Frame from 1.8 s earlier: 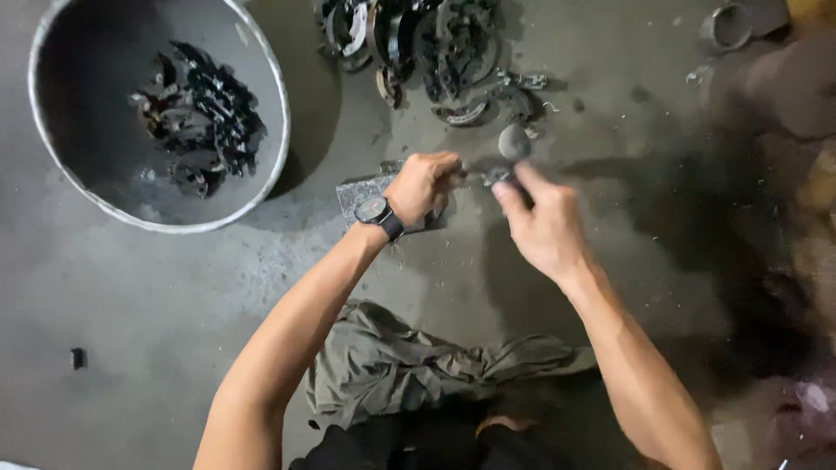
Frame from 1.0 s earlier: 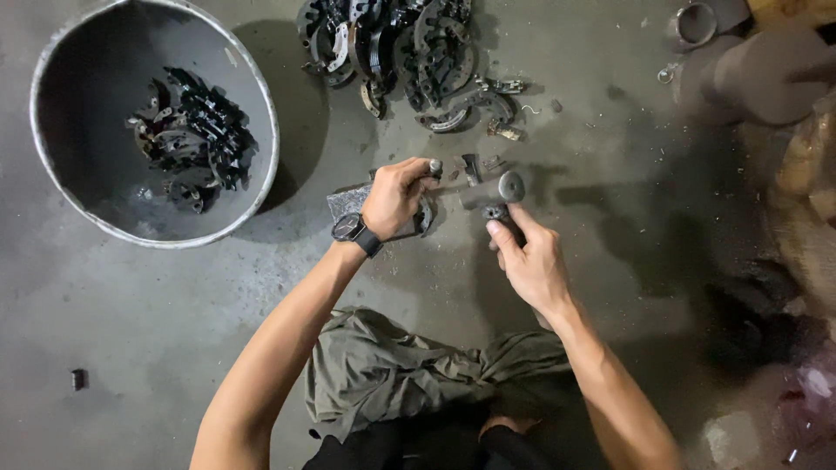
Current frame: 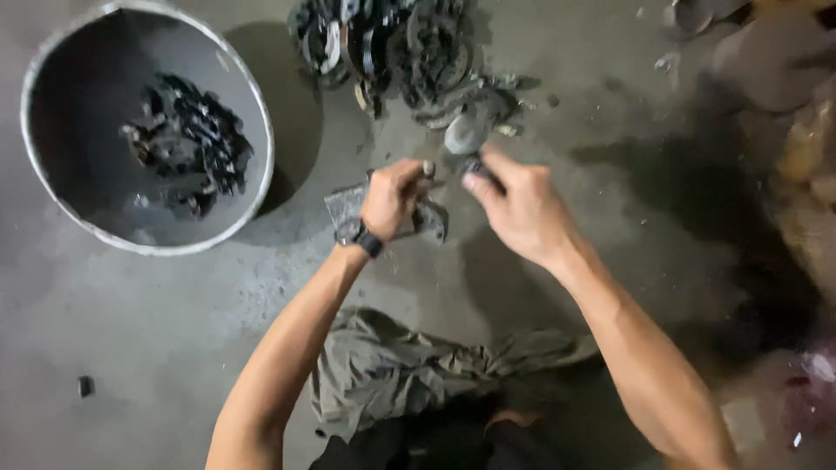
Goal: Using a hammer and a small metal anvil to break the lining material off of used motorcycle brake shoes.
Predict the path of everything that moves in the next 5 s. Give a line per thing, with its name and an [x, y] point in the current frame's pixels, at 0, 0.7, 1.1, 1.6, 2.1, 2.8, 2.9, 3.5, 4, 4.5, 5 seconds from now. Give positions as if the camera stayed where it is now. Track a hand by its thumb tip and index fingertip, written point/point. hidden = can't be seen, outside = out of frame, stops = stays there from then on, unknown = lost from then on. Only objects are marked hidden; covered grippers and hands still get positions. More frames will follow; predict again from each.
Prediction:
metal hammer: [478, 167] [450, 251] [505, 253] [505, 247] [529, 220] [543, 227] [542, 227] [553, 219] [519, 223] [538, 217] [525, 231]
steel chisel: [425, 176] [397, 173] [447, 220] [436, 184] [444, 182] [454, 188] [455, 188] [469, 195] [463, 196] [458, 195] [440, 199]
curved gray brake shoe: [435, 219] [435, 219] [448, 231] [432, 212] [419, 225] stops
left hand: [423, 182]/[429, 170] [406, 178]/[403, 170] [440, 221]/[440, 215] [431, 194]/[433, 190] [448, 190]/[444, 180] [448, 195]/[458, 185] [450, 197]/[457, 186] [461, 205]/[471, 194] [460, 204]/[463, 194] [453, 205]/[459, 194] [439, 204]/[448, 190]
right hand: [471, 177]/[476, 161] [443, 252]/[441, 254] [500, 251]/[496, 245] [500, 246]/[496, 241] [524, 219]/[516, 213] [538, 227]/[530, 222] [538, 227]/[530, 223] [541, 223]/[542, 200] [508, 224]/[515, 206] [526, 219]/[521, 213] [516, 238]/[514, 217]

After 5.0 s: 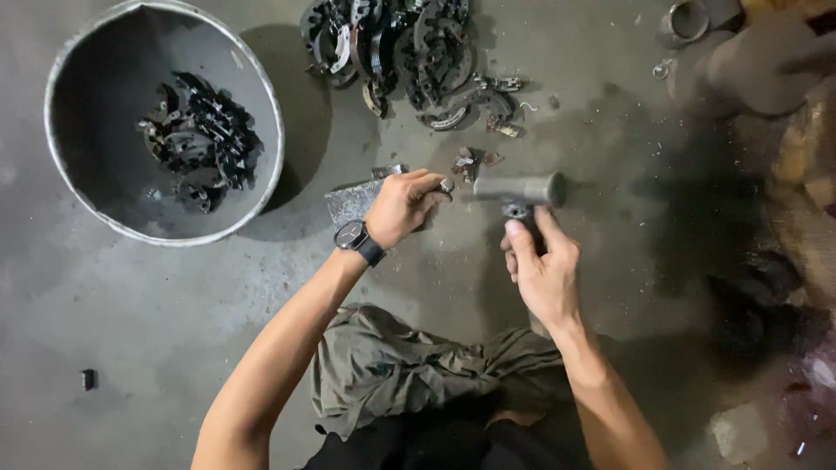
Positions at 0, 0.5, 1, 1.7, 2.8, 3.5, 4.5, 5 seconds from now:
metal hammer: [521, 221] [519, 233] [533, 247] [515, 243] [547, 206] [558, 210] [563, 196] [563, 196]
steel chisel: [439, 191] [446, 204] [460, 210] [440, 200] [474, 243] [445, 235] [445, 235] [459, 232]
curved gray brake shoe: [418, 208] [418, 208] [418, 208] [418, 208] [418, 208] [436, 221] [379, 232] [421, 184]
left hand: [438, 196]/[447, 182] [445, 209]/[454, 195] [453, 217]/[462, 205] [441, 205]/[443, 202] [469, 253]/[469, 243] [436, 226]/[429, 217] [416, 211]/[424, 221] [440, 262]/[443, 243]
right hand: [512, 227]/[511, 208] [510, 238]/[507, 222] [524, 248]/[521, 242] [504, 245]/[502, 233] [536, 212]/[559, 184] [546, 220]/[564, 206] [449, 227]/[445, 192] [455, 197]/[463, 188]

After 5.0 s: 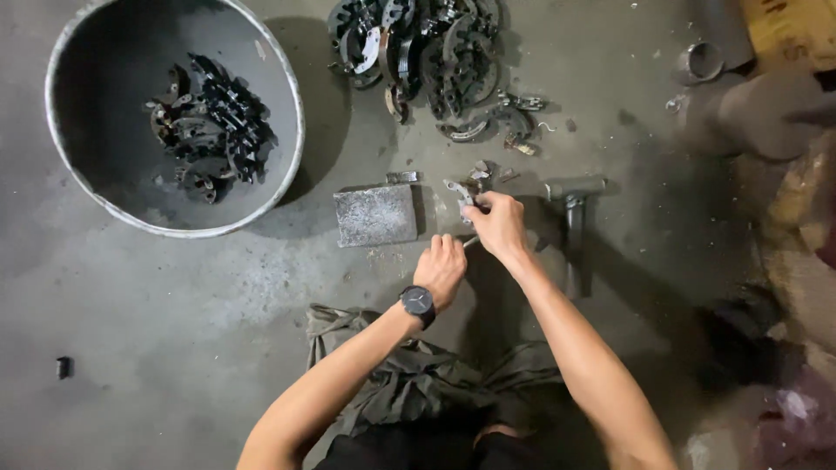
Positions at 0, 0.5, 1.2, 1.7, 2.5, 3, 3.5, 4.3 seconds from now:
metal hammer: [575, 215] [575, 215] [562, 236] [546, 263] [540, 264] [539, 267] [506, 273] [574, 197]
steel chisel: [468, 243] [396, 193] [449, 212] [455, 218] [455, 218] [455, 220] [445, 225] [459, 211]
curved gray brake shoe: [462, 196] [451, 207] [451, 207] [451, 207] [451, 207] [451, 207] [451, 207] [434, 172]
left hand: [446, 270]/[451, 252] [400, 216]/[404, 194] [449, 221]/[446, 212] [444, 223]/[461, 216] [443, 224]/[464, 216] [447, 224]/[463, 218] [441, 234]/[455, 224] [424, 194]/[417, 188]
right hand: [467, 208]/[475, 199] [464, 199]/[466, 194] [550, 241]/[558, 217] [529, 263]/[531, 261] [525, 267]/[527, 267] [523, 268]/[524, 269] [489, 275]/[496, 259] [562, 206]/[591, 178]

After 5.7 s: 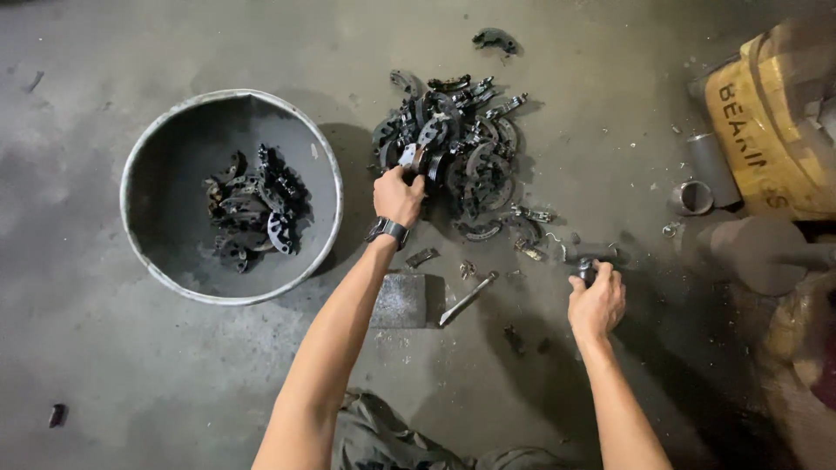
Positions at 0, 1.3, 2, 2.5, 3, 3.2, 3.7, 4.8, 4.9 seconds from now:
metal hammer: [588, 273] [535, 301] [548, 316] [546, 315] [543, 315] [558, 317] [552, 320] [479, 319] [471, 321]
rectangular metal anvil block: [396, 300] [396, 300] [396, 300] [396, 300] [397, 298] [410, 298] [437, 289] stops
rusty dark brake shoe: hidden [411, 188] [316, 201] [240, 175] stops
brake shoe with pale edge: [479, 232] [479, 232] [479, 232] [479, 232] [479, 232] [479, 232] [479, 232] [441, 298] [440, 300]
left hand: [421, 175]/[409, 175] [419, 206]/[404, 196] [313, 215]/[308, 204] [448, 245]/[464, 224] [356, 314]/[375, 268] [386, 329]/[389, 270] [453, 240]/[463, 222] [428, 303]/[424, 287] [430, 301]/[426, 288]
right hand: [572, 279]/[595, 265] [515, 313]/[519, 317] [525, 328]/[536, 334] [525, 328]/[536, 333] [525, 329]/[539, 335] [536, 331]/[547, 338] [532, 333]/[549, 337] [464, 330]/[481, 303] [458, 327]/[474, 302]

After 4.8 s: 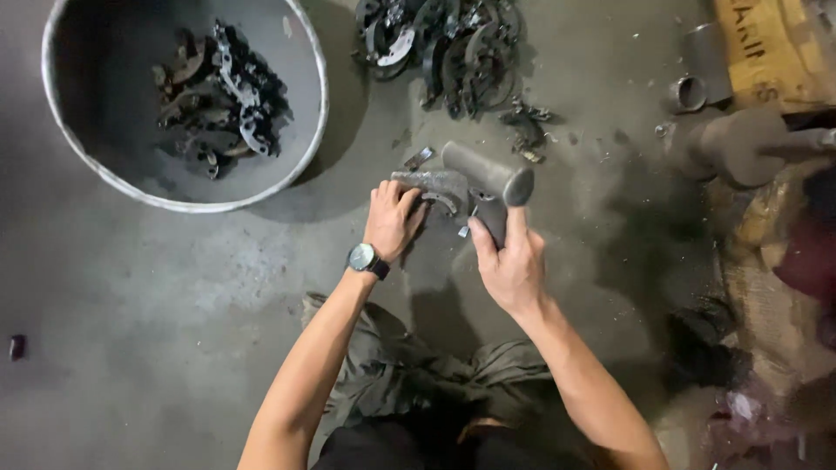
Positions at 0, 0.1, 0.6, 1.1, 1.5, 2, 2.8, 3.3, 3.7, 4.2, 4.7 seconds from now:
metal hammer: [489, 209] [476, 216] [464, 210] [484, 201] [474, 211] [512, 222] [485, 213] [498, 206] [493, 188] [495, 215] [533, 221]
brake shoe with pale edge: [440, 198] [439, 201] [436, 208] [434, 199] [436, 208] [426, 196] [437, 192] [434, 189] [440, 190] [426, 188] [428, 198]
left hand: [423, 208]/[418, 191] [425, 206]/[420, 192] [426, 208]/[419, 194] [423, 210]/[415, 201] [424, 214]/[415, 202] [424, 233]/[427, 219] [426, 219]/[421, 206] [423, 220]/[418, 206] [424, 219]/[419, 204] [427, 216]/[420, 204] [408, 238]/[400, 167]
right hand: [472, 221]/[490, 193] [462, 223]/[479, 197] [467, 223]/[484, 217] [478, 223]/[490, 224] [480, 228]/[490, 235] [497, 242]/[500, 252] [472, 229]/[484, 227] [480, 214]/[493, 207] [481, 207]/[493, 205] [485, 229]/[498, 230] [518, 235]/[523, 246]

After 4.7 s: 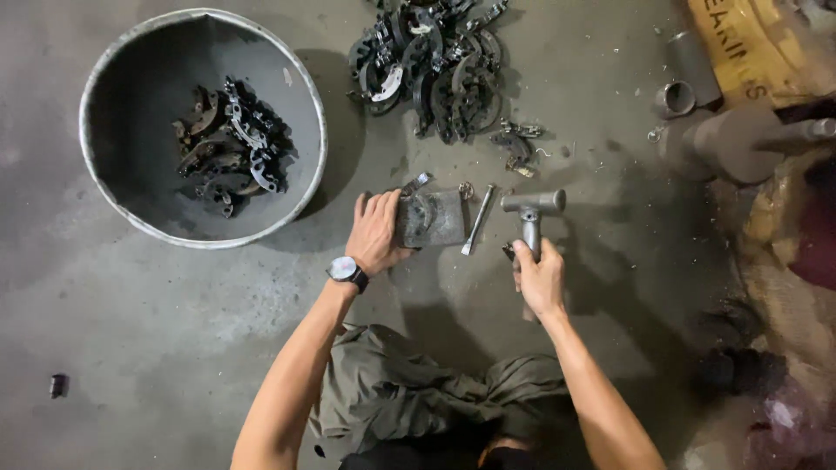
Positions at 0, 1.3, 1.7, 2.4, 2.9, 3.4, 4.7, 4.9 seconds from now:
metal hammer: [530, 228] [555, 221] [474, 217] [545, 235] [540, 225] [542, 230] [551, 206] [572, 205]
steel chisel: [478, 219] [478, 219] [484, 211] [492, 198] [464, 156] [482, 184] [473, 180] [476, 170]
rectangular metal anvil block: [428, 219] [392, 213] [403, 212] stops
brake shoe with pale edge: [422, 214] [449, 208] stops
left hand: [409, 254]/[396, 187] [413, 257]/[384, 183] [403, 248]/[397, 187] [477, 221]/[476, 213] [452, 174]/[452, 168] [462, 193]/[465, 184] [455, 197]/[459, 189] [448, 182]/[461, 171]
right hand: [517, 243]/[523, 254] [542, 232]/[553, 241] [471, 234]/[480, 238] [535, 247]/[546, 254] [529, 243]/[547, 246] [531, 244]/[551, 243] [536, 232]/[546, 237] [552, 226]/[555, 236]

